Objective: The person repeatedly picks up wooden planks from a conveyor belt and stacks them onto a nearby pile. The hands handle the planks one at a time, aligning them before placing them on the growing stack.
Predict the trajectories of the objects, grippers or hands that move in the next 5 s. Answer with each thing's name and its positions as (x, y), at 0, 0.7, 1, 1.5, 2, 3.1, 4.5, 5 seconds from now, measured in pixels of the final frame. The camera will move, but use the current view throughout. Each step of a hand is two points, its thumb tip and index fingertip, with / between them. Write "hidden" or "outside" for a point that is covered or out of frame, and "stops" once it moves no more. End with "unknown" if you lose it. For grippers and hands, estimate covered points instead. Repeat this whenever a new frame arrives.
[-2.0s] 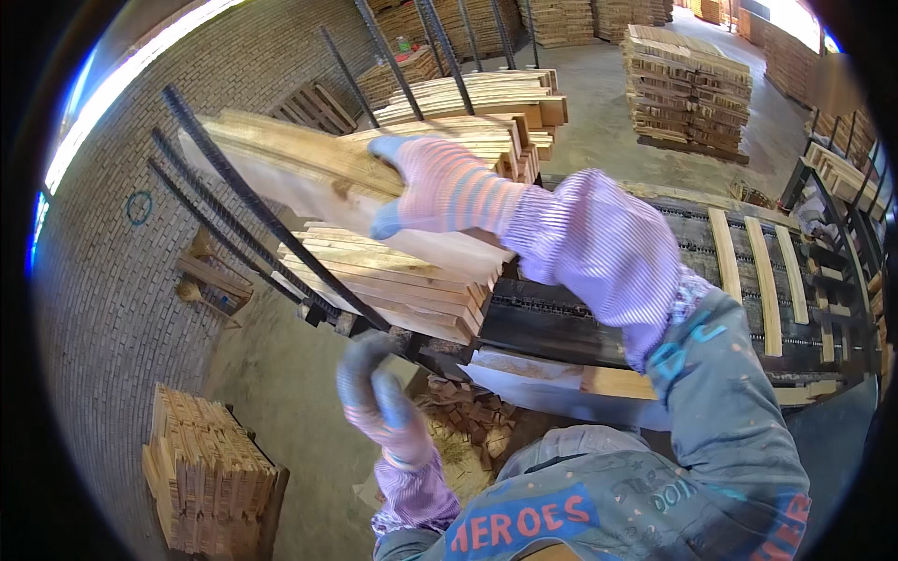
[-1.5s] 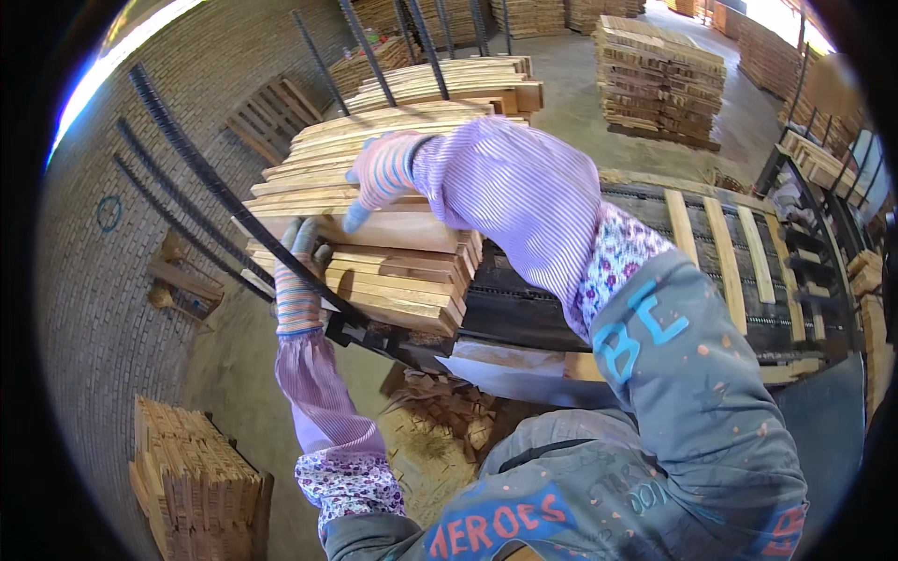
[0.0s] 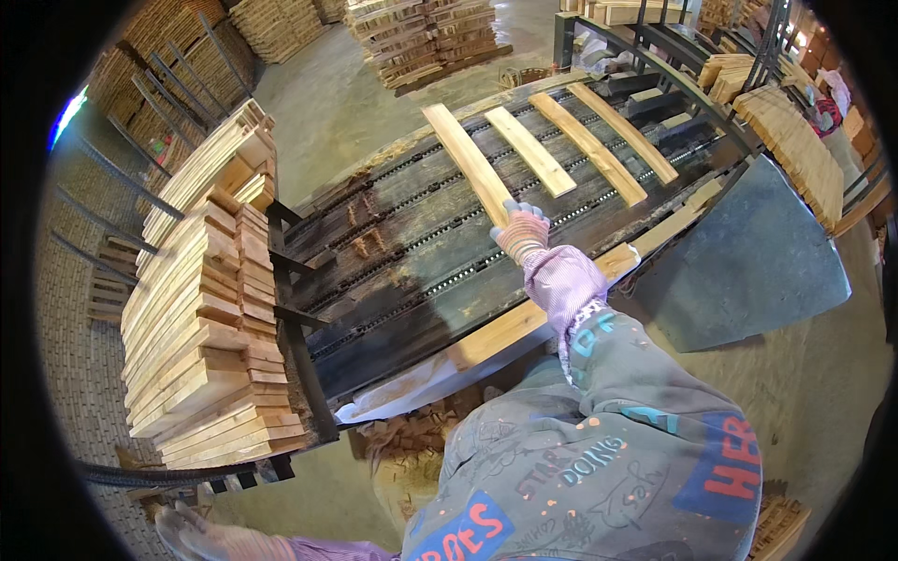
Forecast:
pale wooden plank: (467, 163) (501, 134) (524, 138) (553, 157) (603, 147) hidden hidden hidden
greyish wooden plank: hidden hidden (541, 125) (569, 144) (605, 133) (638, 51) (663, 78) (676, 82)
short pale wooden plank: (530, 150) (530, 150) (571, 94) (587, 131) (623, 142) hidden hidden hidden
tan wooden plank: (589, 147) (589, 147) (589, 147) (589, 147) (589, 147) (589, 147) (567, 127) (607, 144)
tan wooden plank: (624, 130) (624, 130) (624, 130) (624, 130) (624, 130) (624, 130) (580, 120) (619, 136)
left hand: (169, 526)/(153, 511) (453, 381)/(429, 351) (518, 302)/(504, 284) (571, 236)/(528, 236) (582, 248)/(557, 239) (669, 185)/(606, 137) (606, 181)/(564, 169) (638, 187)/(609, 183)
right hand: (494, 232)/(509, 205) (518, 207)/(525, 171) (528, 198)/(520, 184) (556, 239)/(538, 222) (615, 225)/(579, 212) (639, 136)/(611, 132) (660, 155)/(638, 155) (649, 177)/(624, 166)

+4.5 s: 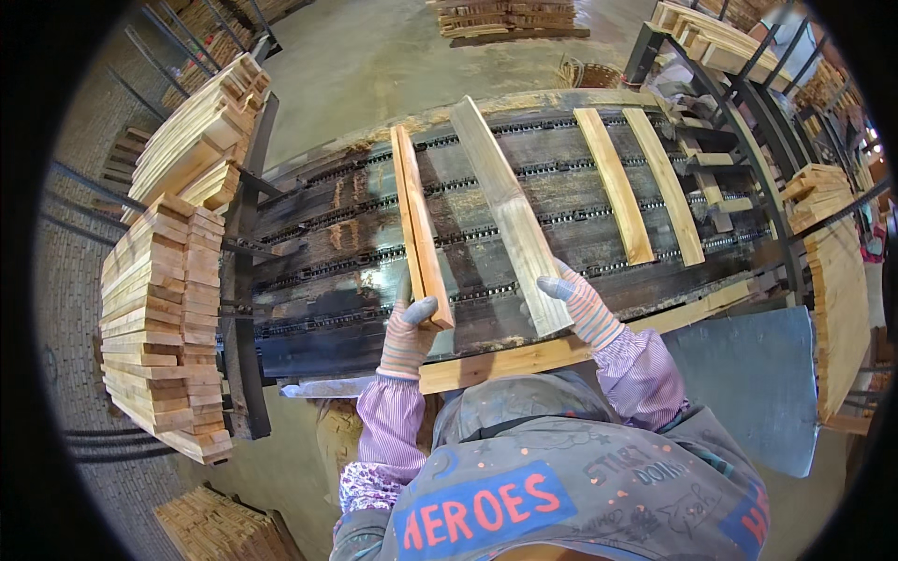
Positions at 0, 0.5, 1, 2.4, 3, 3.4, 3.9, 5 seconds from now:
greyish wooden plank: (511, 213) (504, 221) (523, 238) (135, 146) hidden hidden hidden hidden
tan wooden plank: (413, 227) (475, 248) (494, 254) (93, 418) (148, 402) (148, 402) hidden hidden
tan wooden plank: (425, 224) (495, 244) (511, 256) hidden hidden hidden hidden hidden
light wooden plank: (615, 184) (615, 184) (615, 184) (615, 184) (615, 184) (615, 184) (391, 255) (387, 198)
light wooden plank: (666, 182) (666, 182) (666, 182) (666, 182) (666, 182) (666, 182) (666, 182) (341, 210)
pale yellow wooden plank: hidden hidden hidden hidden hidden hidden (111, 355) (422, 153)
left hand: (432, 302)/(420, 261) (487, 311)/(474, 285) (528, 319)/(503, 290) (141, 441)/(124, 438) (159, 423)/(142, 415) (253, 456)/(229, 426) (428, 313)/(397, 293) (402, 282)/(369, 249)
right hand: (540, 281)/(525, 264) (505, 305)/(505, 269) (530, 320)/(530, 285) (197, 153)/(200, 118) (144, 148)/(140, 131) (157, 338)/(151, 347) (133, 345)/(114, 302) (439, 263)/(469, 192)

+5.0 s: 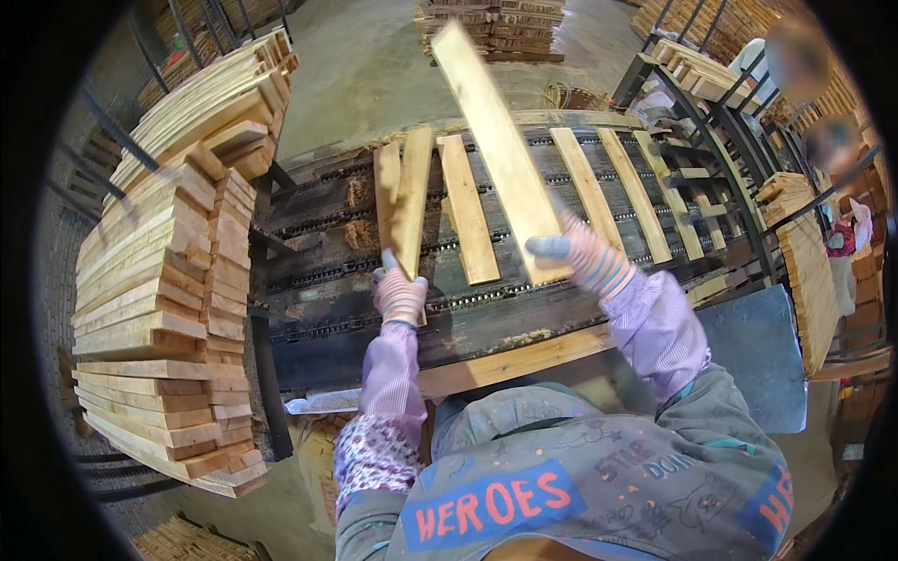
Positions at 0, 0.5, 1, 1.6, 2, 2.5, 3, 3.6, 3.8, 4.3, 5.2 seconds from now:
light wooden plank: (411, 199) (405, 183) (404, 203) (435, 197) (94, 363) (132, 512) (136, 458) hidden hidden hidden hidden
light wooden plank: (389, 201) (419, 173) (334, 213) (233, 268) (90, 371) hidden hidden hidden hidden hidden hidden
pale yellow wooden plank: (501, 151) (476, 196) (200, 76) (167, 129) hidden hidden hidden hidden hidden hidden hidden
brown wooden plank: (588, 189) (588, 189) (588, 189) (588, 189) (588, 189) (588, 189) (588, 189) (369, 250) (368, 234) (418, 201) (458, 194)
wide wooden plank: hidden hidden hidden hidden hidden hidden (113, 344) (358, 106) (569, 129) (581, 190) (664, 387)
left hand: (420, 283)/(384, 251) (439, 260)/(408, 230) (432, 270)/(390, 242) (464, 282)/(419, 247) (258, 471)/(163, 448) (151, 469)/(144, 448) (173, 451)/(157, 434) (429, 336)/(393, 318) (398, 322)/(372, 304) (438, 281)/(400, 250) (436, 266)/(400, 225)
right hand: (526, 245)/(527, 191) (508, 277)/(486, 233) (256, 108)/(251, 98) (227, 127)/(198, 119) (113, 237)/(78, 241) (168, 354)/(147, 373) (115, 356)/(112, 329) (384, 111)/(349, 30) (602, 224)/(565, 162) (607, 268)/(589, 230) (705, 467)/(700, 435)

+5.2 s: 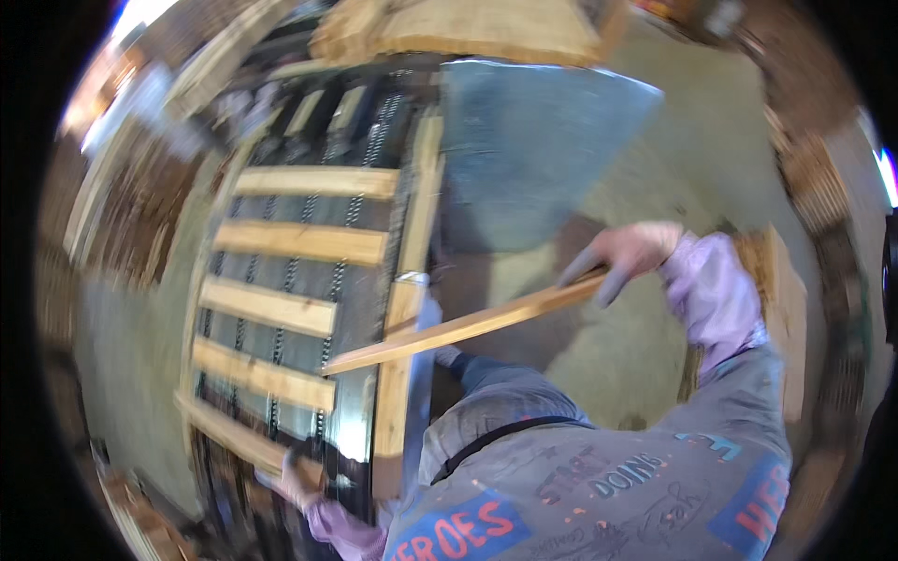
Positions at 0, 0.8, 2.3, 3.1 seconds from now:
brown wooden plank: (232, 432) (196, 455) (246, 430) (264, 340)
light wooden plank: hidden (183, 475) (250, 442) (265, 352)
knotty yellow wooden plank: (264, 373) (237, 383) (267, 343) hidden
pinkish wooden plank: (268, 304) (268, 304) (237, 348) hidden
tan wooden plank: (299, 241) (299, 241) (299, 241) (269, 266)
left hand: (295, 453)/(259, 461) (267, 523)/(254, 471) (277, 450)/(277, 435) (330, 347)/(285, 363)
right hand: (602, 312)/(564, 286) (301, 416)/(287, 400) (363, 398)/(321, 369) (344, 294)/(308, 257)

